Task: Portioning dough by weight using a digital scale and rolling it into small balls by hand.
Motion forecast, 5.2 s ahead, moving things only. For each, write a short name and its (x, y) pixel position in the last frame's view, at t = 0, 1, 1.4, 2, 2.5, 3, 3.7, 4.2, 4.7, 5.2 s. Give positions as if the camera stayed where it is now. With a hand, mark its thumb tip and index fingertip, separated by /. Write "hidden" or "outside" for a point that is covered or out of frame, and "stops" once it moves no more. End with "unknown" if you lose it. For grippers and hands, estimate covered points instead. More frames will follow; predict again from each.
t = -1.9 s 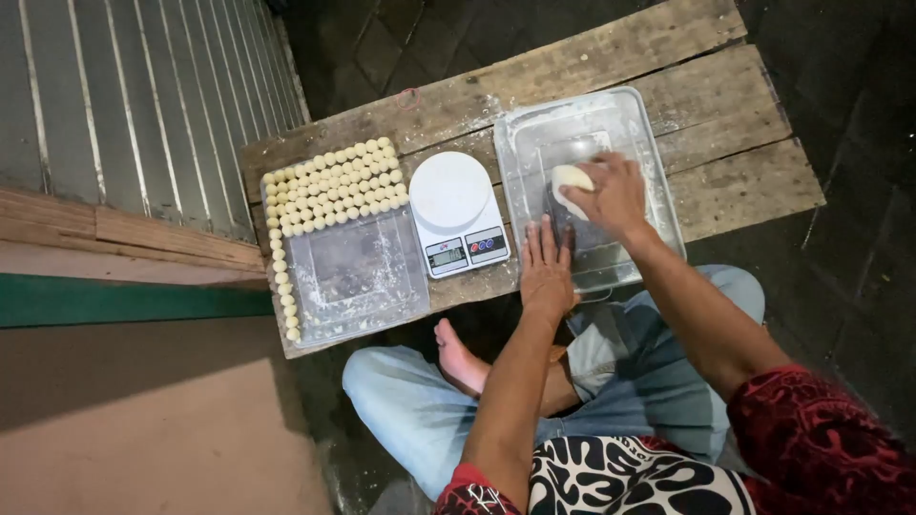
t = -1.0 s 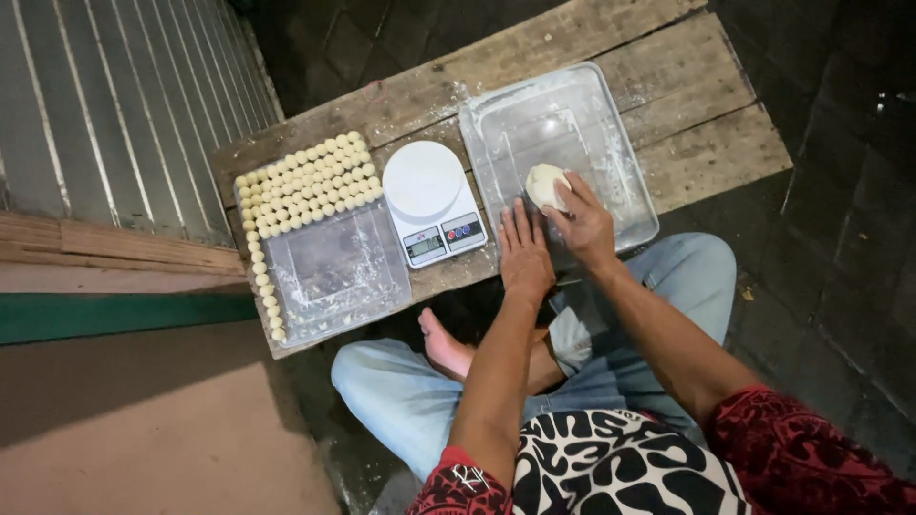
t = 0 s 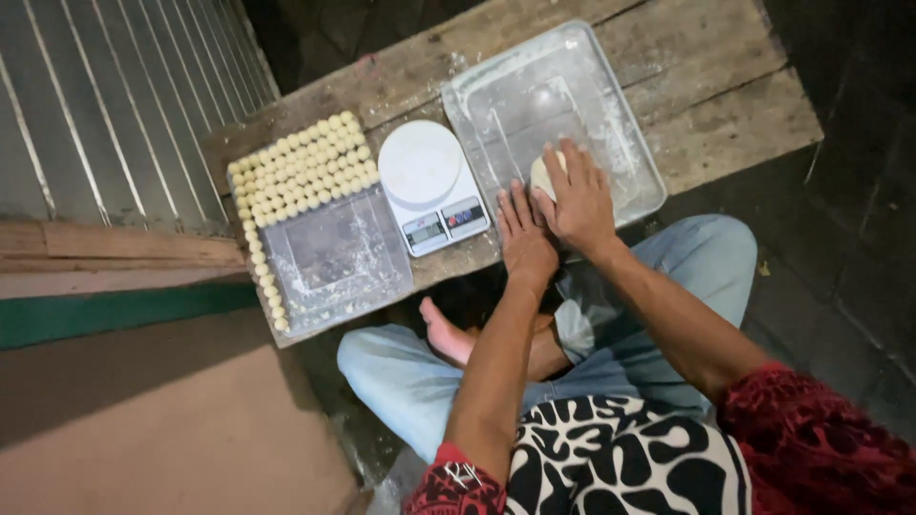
small dough piece: hidden hidden hidden (539, 229) (419, 179) (423, 175) (423, 175) (423, 175) (423, 175) (436, 185)
left hand: (544, 235)/(534, 195) (568, 180)/(546, 162) (556, 185)/(551, 180) (543, 234)/(537, 224) (425, 174)/(421, 170) (424, 186)/(401, 169) (541, 194)/(525, 180) (540, 193)/(537, 192) (545, 174)/(537, 171) (420, 171)/(421, 166)
right hand: (535, 189)/(547, 146) (552, 200)/(581, 156) (555, 194)/(559, 162) (553, 203)/(558, 163) (602, 259)/(599, 235) (586, 253)/(584, 236) (647, 226)/(645, 216) stops

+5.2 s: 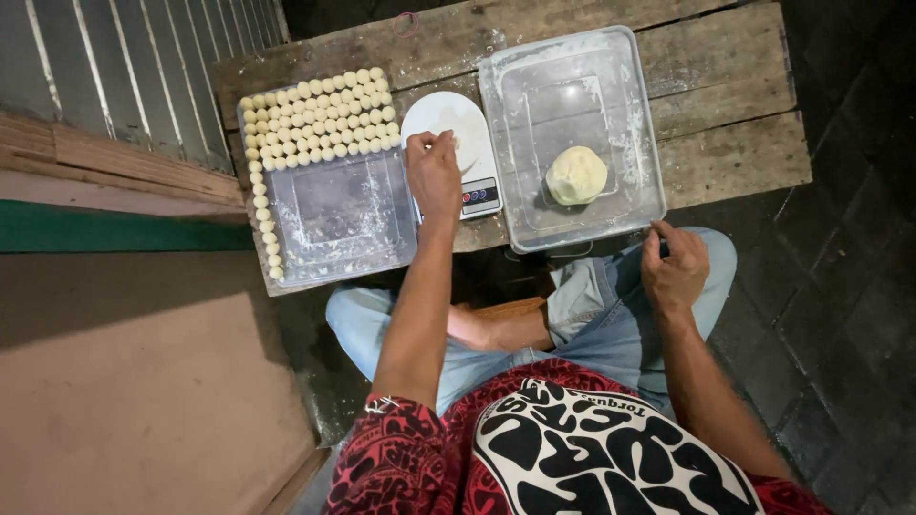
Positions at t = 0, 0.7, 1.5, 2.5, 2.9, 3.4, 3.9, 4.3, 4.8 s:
small dough piece: (464, 159) (483, 177) (535, 290) (521, 286) hidden hidden hidden hidden hidden
left hand: (451, 142)/(453, 137) (483, 177)/(476, 194) (536, 294)/(537, 260) (519, 284)/(514, 296) (505, 252)/(532, 231) (540, 254)/(580, 258) (448, 320)/(496, 232) (542, 295)/(564, 289) (487, 286)/(505, 283)
right hand: (653, 232)/(653, 225) (599, 242)/(604, 224) (540, 285)/(537, 288) (517, 302)/(516, 274) (507, 278)/(506, 264) (502, 329)/(494, 236) (510, 316)/(512, 229) (510, 314)/(493, 239) (497, 303)/(487, 232)

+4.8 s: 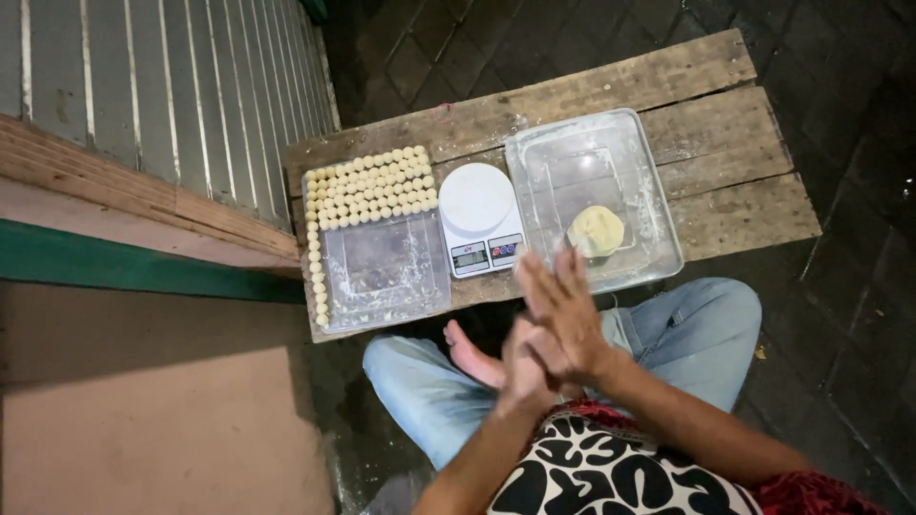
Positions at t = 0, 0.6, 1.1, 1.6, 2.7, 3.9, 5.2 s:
left hand: (512, 331)/(528, 328) (497, 349)/(510, 347) (500, 356)/(511, 352) (502, 354)/(510, 350) (532, 317)/(529, 308) (327, 242)/(308, 242) (484, 272)/(473, 270)
right hand: (523, 330)/(514, 268) (504, 369)/(485, 302) (533, 321)/(523, 259) (502, 378)/(489, 305) (576, 273)/(584, 240) (695, 287)/(701, 269) (646, 273)/(655, 262)

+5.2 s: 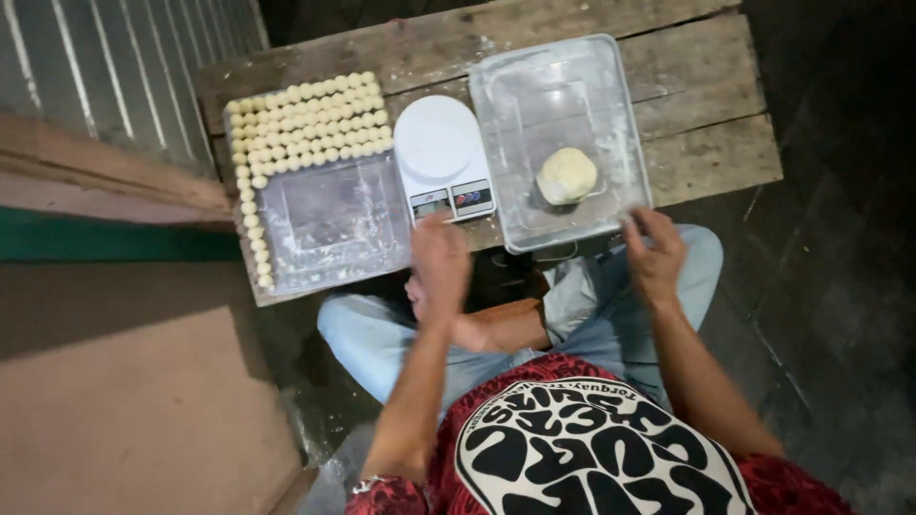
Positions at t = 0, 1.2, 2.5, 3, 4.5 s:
small dough piece: hidden hidden (585, 235) (453, 146) (446, 144)
left hand: (453, 221)/(442, 219) (554, 224)/(577, 190) (576, 246)/(589, 226) (455, 155)/(449, 136) (545, 251)/(550, 222)
right hand: (624, 219)/(634, 207) (585, 204)/(591, 193) (574, 234)/(583, 228) (612, 239)/(615, 234) (588, 191)/(595, 190)

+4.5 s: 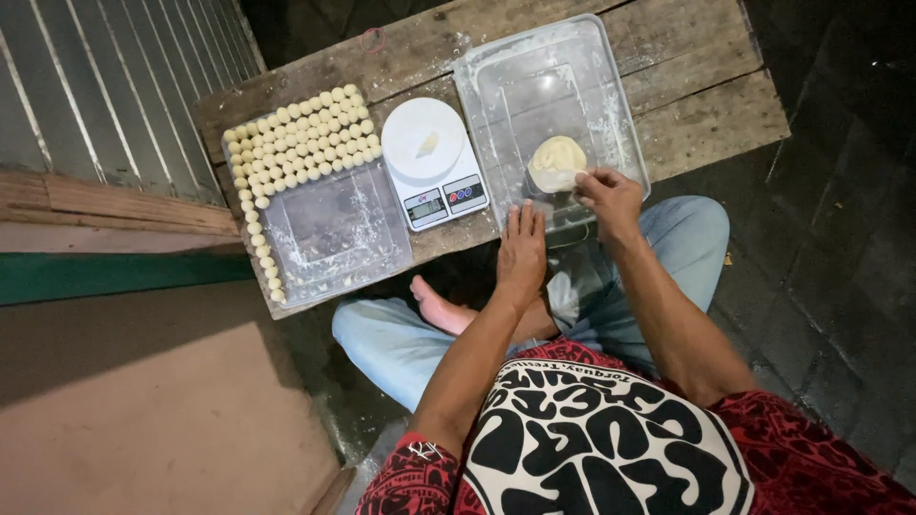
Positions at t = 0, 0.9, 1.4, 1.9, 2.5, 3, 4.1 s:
small dough piece: (426, 145) (426, 145) (426, 145) (426, 145) (426, 145) (426, 145) (516, 277)
left hand: (540, 239)/(542, 209) (500, 188)/(501, 182) (429, 142)/(421, 138) (483, 247)/(480, 262) (505, 277)/(500, 264) (458, 218)/(451, 206) (509, 276)/(504, 267)
right hand: (577, 174)/(586, 171) (583, 205)/(569, 212) (568, 232)/(562, 230) (555, 248)/(546, 212) outside/(343, 283) (561, 280)/(535, 165) (524, 283)/(526, 265)

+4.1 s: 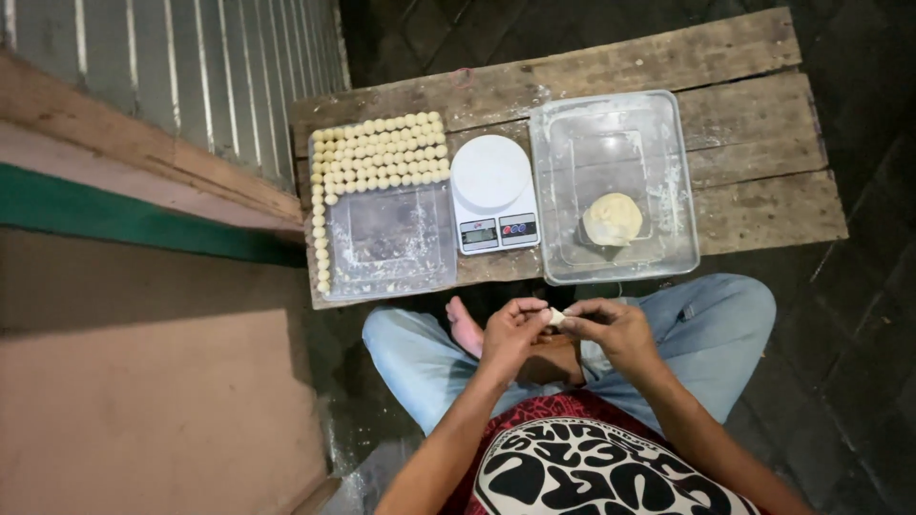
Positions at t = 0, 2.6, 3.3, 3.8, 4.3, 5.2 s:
small dough piece: (555, 318) hidden hidden (385, 240) (332, 206) (336, 198)
left hand: (550, 314)/(545, 305) (560, 303)/(567, 292) (542, 284)/(545, 266) (400, 232)/(400, 233) (343, 207)/(327, 198) (344, 204)/(331, 197)
right hand: (564, 324)/(569, 307) (528, 316)/(518, 251) (526, 266)/(530, 211) (673, 294)/(687, 263) (692, 292)/(702, 271) (688, 289)/(695, 270)

